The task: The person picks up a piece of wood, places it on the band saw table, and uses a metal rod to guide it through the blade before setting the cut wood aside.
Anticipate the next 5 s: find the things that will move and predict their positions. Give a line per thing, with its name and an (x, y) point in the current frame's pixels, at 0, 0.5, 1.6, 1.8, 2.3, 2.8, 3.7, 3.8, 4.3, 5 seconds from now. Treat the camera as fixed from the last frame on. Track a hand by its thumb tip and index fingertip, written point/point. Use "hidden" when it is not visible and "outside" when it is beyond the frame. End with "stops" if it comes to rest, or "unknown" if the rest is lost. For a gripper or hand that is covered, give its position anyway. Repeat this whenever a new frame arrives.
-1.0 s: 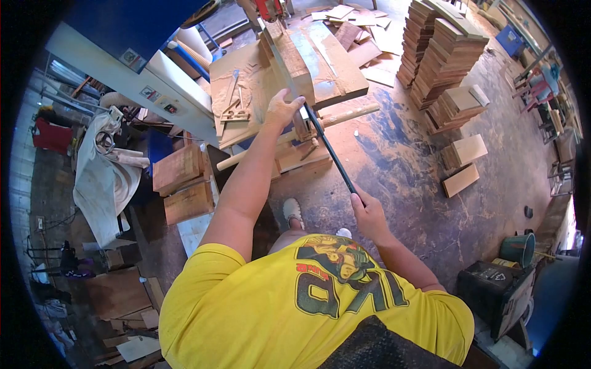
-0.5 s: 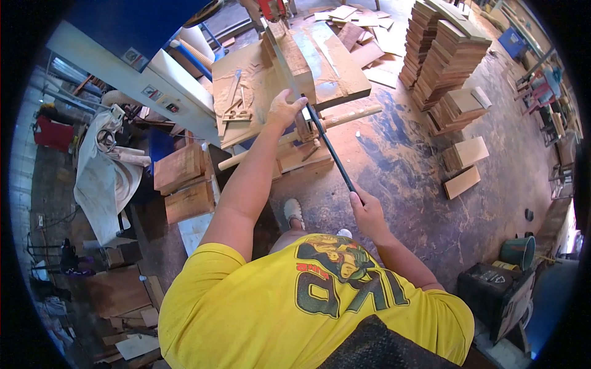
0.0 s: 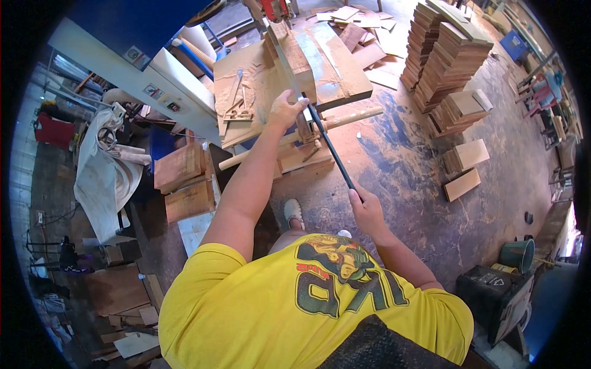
dark metal rod: (330, 146) (328, 142) (326, 134) (325, 132) (323, 128) (322, 124) (320, 120) (320, 119) (318, 116) (316, 112)
thick wooden block: (296, 64) (295, 62) (293, 57) (294, 56) (291, 55) (291, 53) (289, 50) stops
right hand: (351, 192)/(350, 179) (351, 188)/(349, 174) (346, 177)/(345, 166) (345, 175)/(344, 164) (343, 171)/(343, 159) (342, 166)/(341, 154) (340, 159)/(340, 149) (340, 159)/(339, 149) (338, 155)/(338, 146) (336, 150)/(335, 140)

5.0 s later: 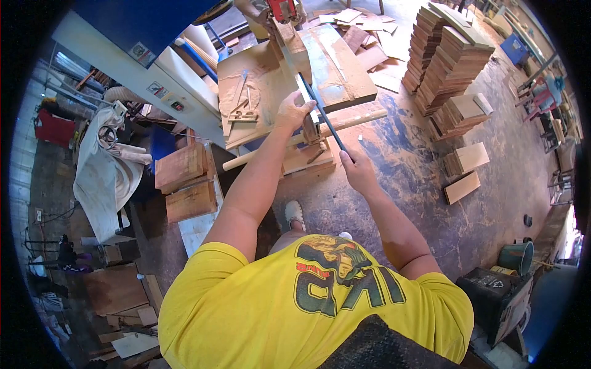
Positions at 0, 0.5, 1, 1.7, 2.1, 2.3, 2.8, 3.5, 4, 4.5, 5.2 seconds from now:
dark metal rod: (323, 114) (322, 112) (320, 110) (319, 108) (319, 106) (318, 104) (317, 103) (316, 100) (315, 97) (314, 96) (306, 83)
thick wooden block: (295, 49) (295, 48) (293, 47) (292, 46) (292, 45) (291, 45) (291, 44) (290, 43) (289, 41) (288, 41) (279, 32)
right hand: (343, 152)/(342, 143) (342, 149)/(341, 139) (340, 148)/(339, 140) (338, 144)/(335, 135) (337, 142)/(334, 133) (336, 141)/(334, 132) (335, 138)/(332, 129) (332, 134)/(330, 125) (331, 130)/(329, 122) (330, 127)/(328, 118) (324, 113)/(323, 114)

